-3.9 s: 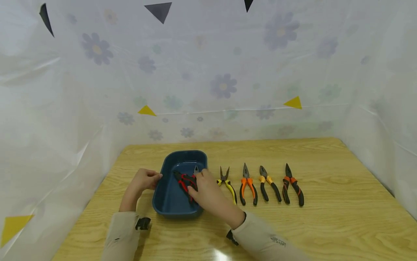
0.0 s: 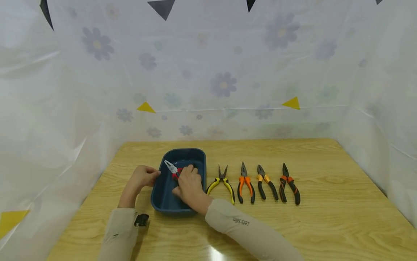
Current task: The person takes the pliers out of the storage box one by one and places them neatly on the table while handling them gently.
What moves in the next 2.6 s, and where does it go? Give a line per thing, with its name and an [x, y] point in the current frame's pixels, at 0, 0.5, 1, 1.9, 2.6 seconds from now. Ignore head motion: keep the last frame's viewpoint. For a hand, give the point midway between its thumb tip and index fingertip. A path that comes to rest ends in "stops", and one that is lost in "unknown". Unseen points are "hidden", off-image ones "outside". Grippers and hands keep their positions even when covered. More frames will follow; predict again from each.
large red and black combination pliers: [177, 173] [174, 173] [173, 173] [180, 163] [218, 160]
right hand: [183, 181] [179, 182] [178, 181] [183, 170] [219, 168]

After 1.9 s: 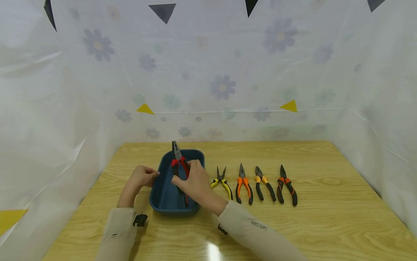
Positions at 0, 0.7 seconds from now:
large red and black combination pliers: [180, 163] [217, 161]
right hand: [182, 170] [218, 169]

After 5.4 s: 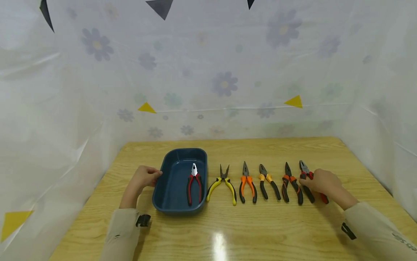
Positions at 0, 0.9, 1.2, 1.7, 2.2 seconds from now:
right hand: [309, 186] [310, 189] [311, 188] [304, 182] [277, 169]

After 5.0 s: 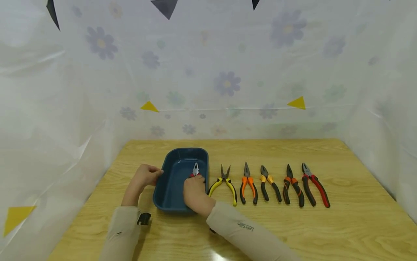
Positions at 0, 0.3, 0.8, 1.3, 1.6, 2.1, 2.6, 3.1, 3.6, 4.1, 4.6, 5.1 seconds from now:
small red-handled pliers with shiny jaws: [196, 175] [196, 175] [195, 173] [186, 177] [184, 177] [183, 175] [187, 170] [195, 167] [200, 168] [211, 167] [217, 166] [232, 166]
right hand: [191, 188] [191, 189] [190, 186] [183, 190] [182, 188] [181, 185] [186, 181] [194, 179] [200, 179] [209, 178] [217, 177] [231, 177]

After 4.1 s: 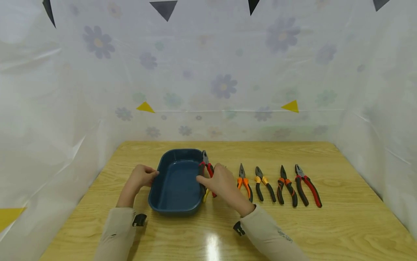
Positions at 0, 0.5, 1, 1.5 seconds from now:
small red-handled pliers with shiny jaws: [207, 167] [214, 166] [228, 166] [238, 168]
right hand: [206, 178] [214, 178] [227, 178] [238, 178]

